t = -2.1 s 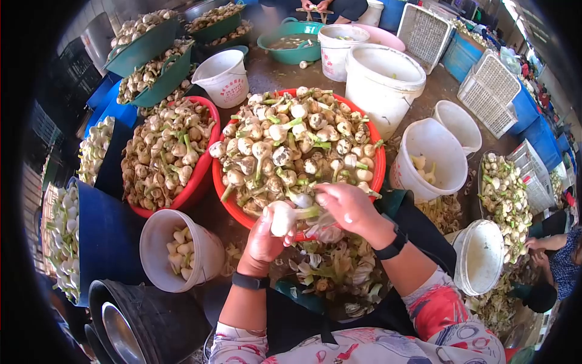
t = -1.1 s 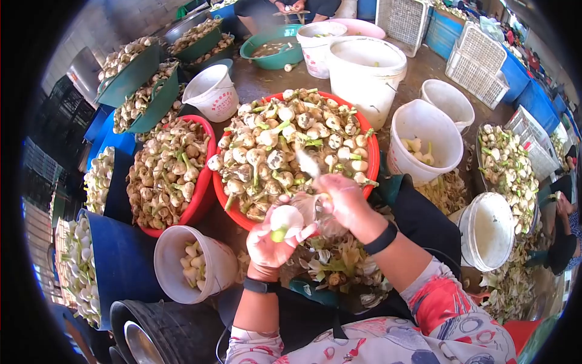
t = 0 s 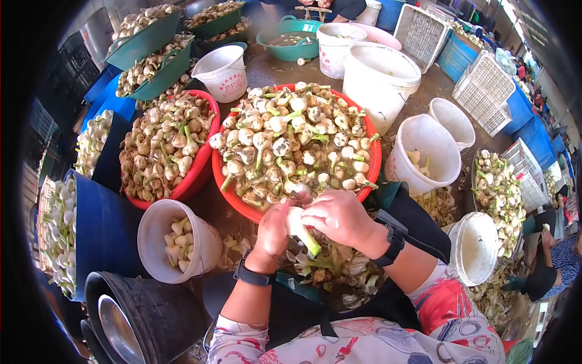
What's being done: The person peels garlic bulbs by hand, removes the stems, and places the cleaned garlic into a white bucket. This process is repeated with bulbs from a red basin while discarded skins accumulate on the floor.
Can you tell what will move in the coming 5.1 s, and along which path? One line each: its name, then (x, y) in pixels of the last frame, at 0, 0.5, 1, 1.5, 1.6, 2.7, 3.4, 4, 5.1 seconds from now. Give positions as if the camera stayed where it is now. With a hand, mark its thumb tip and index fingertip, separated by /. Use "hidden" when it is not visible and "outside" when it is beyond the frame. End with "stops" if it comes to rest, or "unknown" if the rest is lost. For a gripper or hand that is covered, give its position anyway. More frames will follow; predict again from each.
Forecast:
garlic bulb with green stem: (296, 223) (302, 215) (298, 220) (304, 210) (311, 208) (298, 247) (299, 213) (325, 153) (167, 221)
left hand: (284, 201)/(304, 198) (294, 202)/(300, 196) (295, 204)/(298, 206) (321, 213)/(313, 199) (317, 212)/(312, 195) (273, 204)/(316, 217) (288, 193)/(292, 188) (313, 224)/(306, 220) (164, 226)/(176, 213)
right hand: (309, 220)/(311, 218) (310, 226)/(317, 223) (311, 229)/(314, 224) (335, 190)/(331, 190) (347, 178)/(336, 182) (400, 159)/(385, 150) (320, 225)/(319, 208) (330, 160)/(334, 168) (295, 157)/(299, 162)

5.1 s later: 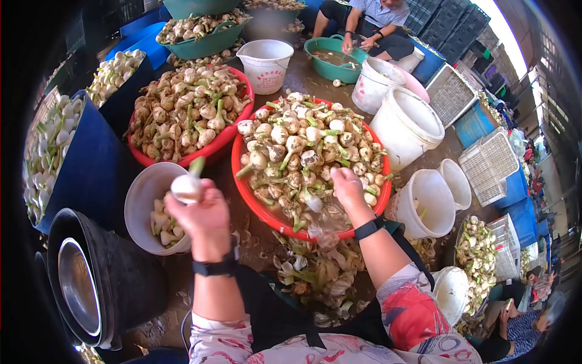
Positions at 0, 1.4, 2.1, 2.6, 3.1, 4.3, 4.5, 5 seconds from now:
garlic bulb with green stem: hidden (297, 219) (314, 218) (305, 215) (304, 219) (263, 170) (154, 194) hidden
left hand: (180, 191)/(200, 182) (314, 203)/(323, 203) (337, 221)/(333, 202) (332, 214)/(329, 201) (310, 206)/(322, 204) (286, 201)/(296, 205) (284, 197)/(291, 204) (297, 187)/(308, 196)
right hand: (329, 171)/(329, 177) (341, 229)/(340, 229) (354, 202)/(351, 207) (333, 224)/(327, 235) (338, 222)/(337, 215) (263, 176)/(264, 161) (307, 180)/(311, 176) (332, 185)/(335, 181)

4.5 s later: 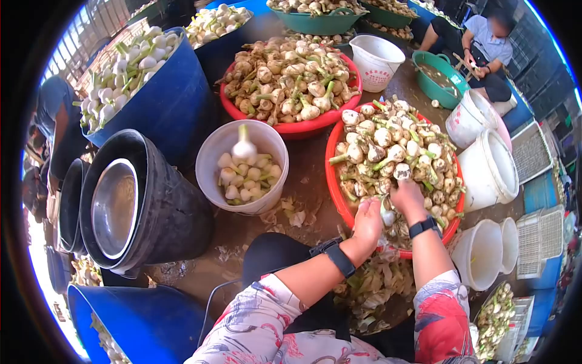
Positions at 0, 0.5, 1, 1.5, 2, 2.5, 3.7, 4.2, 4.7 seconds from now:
dirt-speckled garlic bulb: hidden (410, 192) (413, 216) (414, 231) (400, 217) (410, 233) (395, 210) hidden hidden
garlic bulb with green stem: hidden hidden hidden hidden hidden hidden hidden (415, 205) (429, 221)
left hand: (376, 200)/(379, 209) (388, 195)/(393, 207) (418, 219)/(412, 203) (414, 242)/(417, 219) (400, 196)/(412, 207) (421, 243)/(421, 220) (386, 193)/(406, 208) (402, 227)/(396, 234) (406, 223)/(404, 227)
right hand: (396, 191)/(400, 188) (419, 205)/(421, 202) (426, 236)/(430, 227) (423, 245)/(425, 249) (430, 240)/(426, 236) (435, 238)/(433, 238) (398, 266)/(403, 257) (411, 204)/(415, 202) (442, 216)/(433, 210)

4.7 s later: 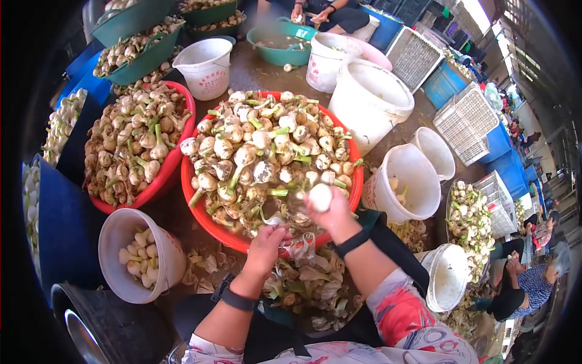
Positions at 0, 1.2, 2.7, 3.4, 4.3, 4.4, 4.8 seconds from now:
garlic bulb with green stem: (319, 197) (268, 226) (263, 247) (275, 238) (301, 266) (303, 269) (300, 252)
left hand: (281, 228)/(287, 228) (268, 234)/(270, 215) (247, 235)/(279, 239) (279, 244)/(277, 226) (311, 280)/(305, 253) (317, 284)/(311, 254) (311, 262)/(295, 236)
right hand: (331, 183)/(317, 184) (295, 229)/(290, 219) (319, 247)/(317, 245) (322, 255)/(323, 256) (321, 279)/(325, 274) (321, 275)/(327, 272) (325, 253)/(330, 256)

